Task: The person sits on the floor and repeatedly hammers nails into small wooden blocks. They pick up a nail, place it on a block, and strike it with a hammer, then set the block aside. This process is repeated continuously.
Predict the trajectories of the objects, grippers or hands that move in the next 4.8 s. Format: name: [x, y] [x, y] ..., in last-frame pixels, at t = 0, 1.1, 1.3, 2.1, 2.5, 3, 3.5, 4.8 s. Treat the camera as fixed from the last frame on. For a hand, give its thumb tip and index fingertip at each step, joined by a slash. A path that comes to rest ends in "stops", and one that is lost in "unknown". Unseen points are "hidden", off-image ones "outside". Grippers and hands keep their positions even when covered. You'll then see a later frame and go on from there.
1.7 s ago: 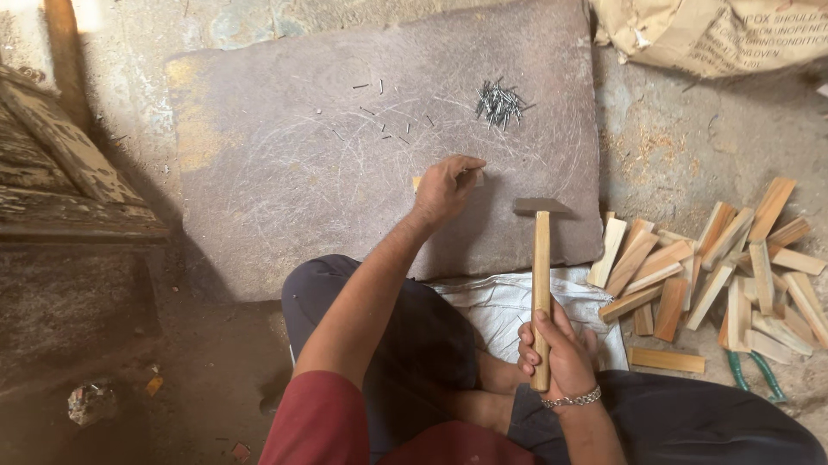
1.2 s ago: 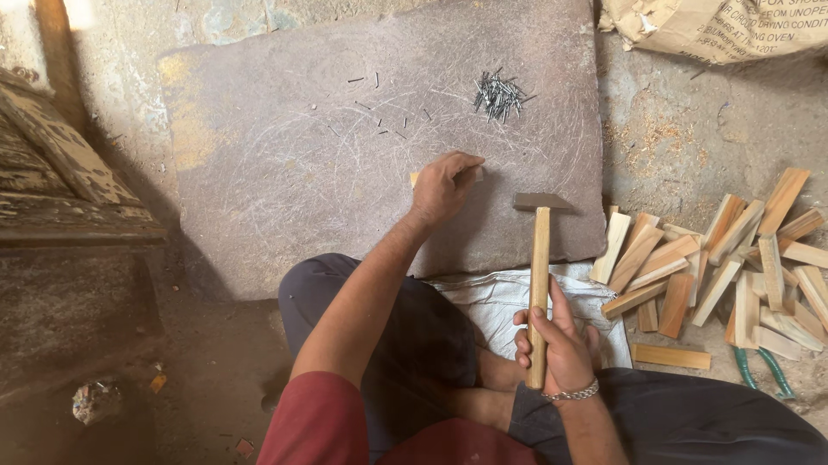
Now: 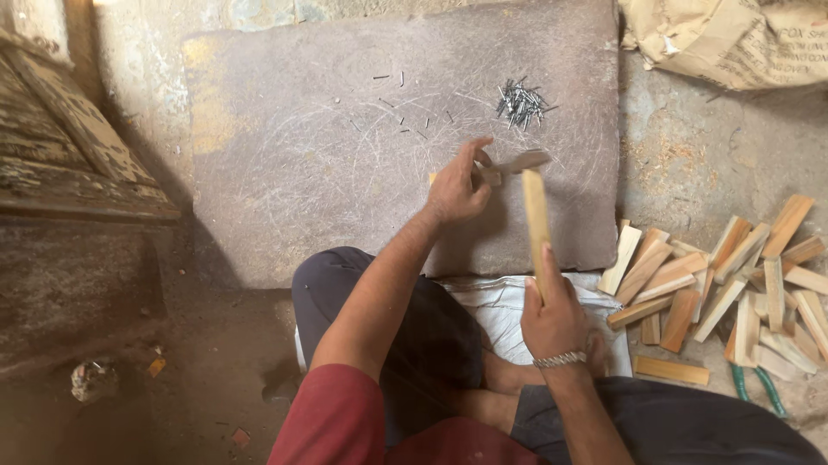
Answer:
wooden-handled hammer: [537, 226] [571, 264] [570, 261] [539, 235] [557, 282] [563, 282] [568, 244] [552, 277]
pale wooden block: [463, 177] [496, 188] [496, 188] [496, 188] [480, 190] [483, 187] [480, 185] [501, 169]
small metal nail: hidden hidden [498, 121] [482, 209] [508, 184] [507, 179] hidden hidden
left hand: [480, 187]/[485, 141] [496, 161]/[488, 154] [501, 122]/[488, 126] [484, 210]/[490, 205] [502, 180]/[511, 176] [503, 177]/[511, 172] [507, 184]/[510, 151] [482, 174]/[481, 166]
right hand: [528, 288]/[549, 250] [551, 310]/[577, 277] [551, 307]/[577, 277] [529, 288]/[550, 250] [539, 324]/[564, 289] [552, 320]/[566, 287] [553, 301]/[579, 268] [536, 315]/[553, 286]

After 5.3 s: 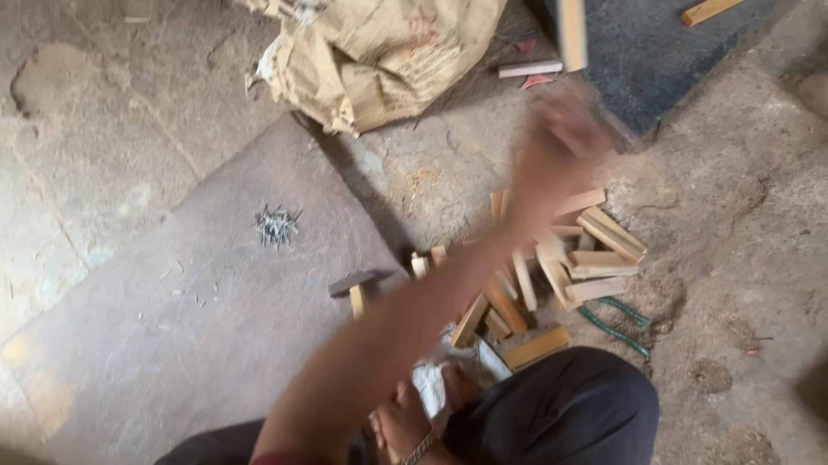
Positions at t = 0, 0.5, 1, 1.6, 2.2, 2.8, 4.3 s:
wooden-handled hammer: [361, 316] [388, 318] [392, 312] [353, 340] [367, 359] [388, 322] [385, 322]
pale wooden block: [572, 32] hidden hidden hidden outside hidden hidden
orange-brown wooden block: [544, 167] [544, 167] [544, 167] [544, 167] [462, 170] [315, 290] [321, 289]
left hand: [581, 143]/[568, 122] [566, 332]/[573, 310] [555, 396]/[576, 379] [534, 177]/[505, 184] [450, 178]/[456, 181] [305, 298]/[297, 293] [278, 224]/[278, 228]
right hand: [369, 385]/[380, 348] [379, 360]/[391, 323] [377, 366]/[389, 330] [361, 382]/[370, 346] [364, 374]/[379, 337] [381, 364]/[398, 324] [378, 372]/[398, 327]

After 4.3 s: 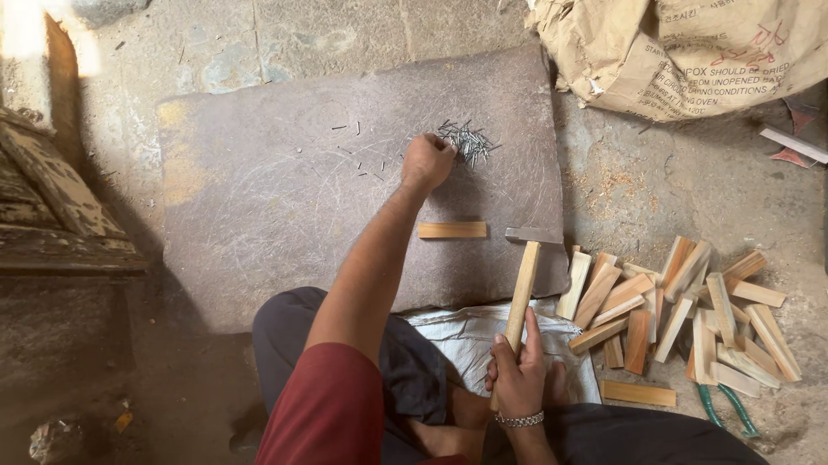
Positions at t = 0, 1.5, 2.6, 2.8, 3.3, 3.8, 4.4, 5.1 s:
wooden-handled hammer: [521, 300] [516, 308] [502, 273] [542, 262] [514, 295] [533, 306] [533, 296] [521, 287]
small metal nail: [453, 146] [471, 217] hidden hidden hidden hidden hidden hidden
small metal nail: hidden hidden hidden hidden hidden hidden [449, 156] [437, 184]
left hand: [453, 149]/[448, 152] [467, 216]/[472, 206] [469, 227]/[458, 183] [470, 232]/[453, 182] [466, 226]/[464, 191] [454, 242]/[444, 214] [442, 161]/[441, 158] [434, 193]/[436, 192]
right hand: [497, 340]/[527, 310] [513, 341]/[522, 306] [500, 318]/[515, 275] [518, 319]/[540, 291] [501, 340]/[524, 302] [514, 340]/[542, 305] [513, 333]/[542, 300] [501, 326]/[527, 290]

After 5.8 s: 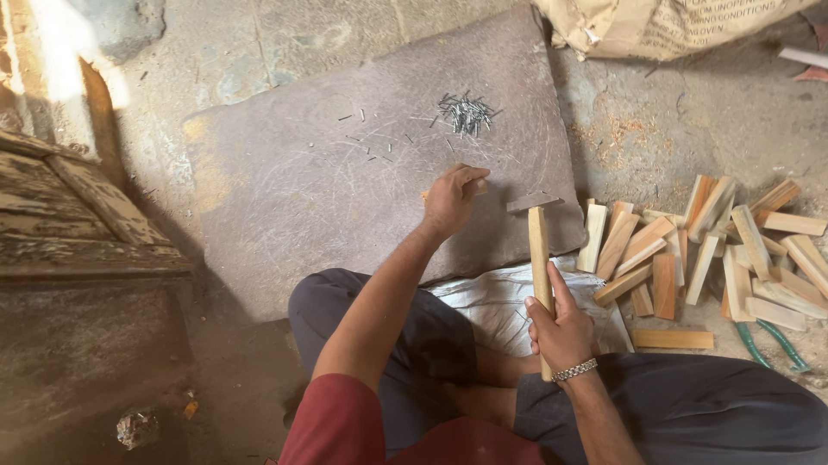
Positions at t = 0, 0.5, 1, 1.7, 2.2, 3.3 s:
wooden-handled hammer: [541, 267] [542, 265] [527, 222] [509, 229] [526, 283] [507, 281]
left hand: [476, 181]/[484, 175] [475, 178]/[482, 172] [477, 187]/[472, 153] [469, 194]/[461, 147] [447, 194]/[447, 187] [658, 204]/[641, 203]
right hand: [526, 302]/[550, 263] [528, 299]/[551, 262] [520, 275]/[537, 237] [514, 269]/[523, 233] [518, 310]/[532, 281] [500, 303]/[512, 271]

